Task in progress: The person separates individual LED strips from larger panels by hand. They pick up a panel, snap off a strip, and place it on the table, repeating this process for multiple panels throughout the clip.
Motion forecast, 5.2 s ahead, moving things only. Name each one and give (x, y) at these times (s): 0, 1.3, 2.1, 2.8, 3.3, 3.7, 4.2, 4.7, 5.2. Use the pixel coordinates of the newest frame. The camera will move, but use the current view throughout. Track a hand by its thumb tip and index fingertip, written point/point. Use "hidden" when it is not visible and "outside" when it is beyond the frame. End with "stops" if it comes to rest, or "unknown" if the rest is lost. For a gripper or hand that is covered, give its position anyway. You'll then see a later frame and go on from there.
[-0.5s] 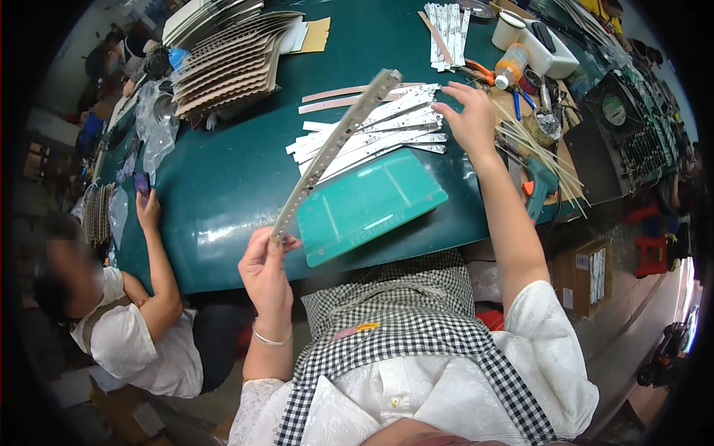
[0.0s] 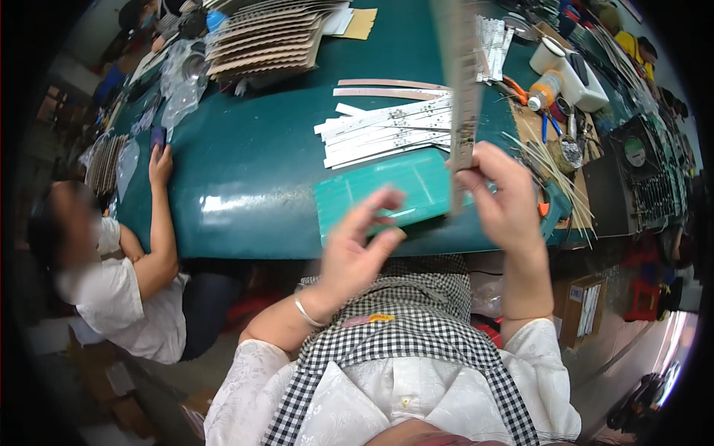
white LED strip: (464, 103) (386, 212) (392, 220) (354, 196) (412, 164) (606, 220) (581, 218) (419, 142) (409, 140)
bunch of white and copper LED strips: (390, 127) (390, 127) (390, 127) (390, 127) (390, 127) (390, 127) (390, 127) (390, 127) (403, 119)
left hand: (391, 227)/(386, 189) (315, 230)/(315, 225) (332, 248)/(329, 239) (306, 209)/(289, 182) (445, 229)/(442, 217) (535, 185)/(529, 189) (533, 196)/(528, 190) (375, 86)/(367, 72) (385, 117)/(375, 96)
right hand: (459, 179)/(459, 172) (457, 196)/(451, 185) (453, 213)/(456, 202) (450, 208)/(449, 205) (453, 236)/(450, 235) (565, 247)/(561, 247) (548, 244)/(545, 238) (384, 142)/(375, 141) (383, 134)/(381, 141)

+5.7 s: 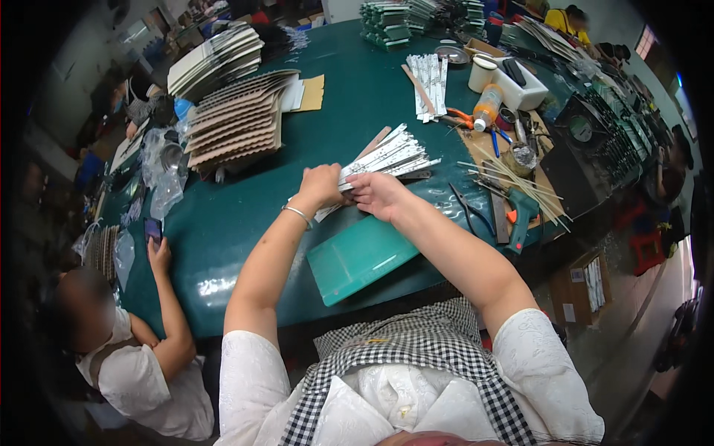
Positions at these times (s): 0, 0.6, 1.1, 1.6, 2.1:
white LED strip: (383, 175) (399, 171) (393, 150) (381, 147) (379, 146)
bunch of white and copper LED strips: (364, 168) (370, 167) (368, 158) (365, 138) (372, 134)
left hand: (348, 205)/(335, 175) (346, 210)/(336, 184) (345, 201)/(343, 183) (354, 185)/(358, 170) (363, 179)/(371, 162)
right hand: (352, 181)/(347, 179) (367, 176)/(362, 167) (381, 158)/(375, 156) (376, 155)/(379, 152) (377, 152)/(381, 148)

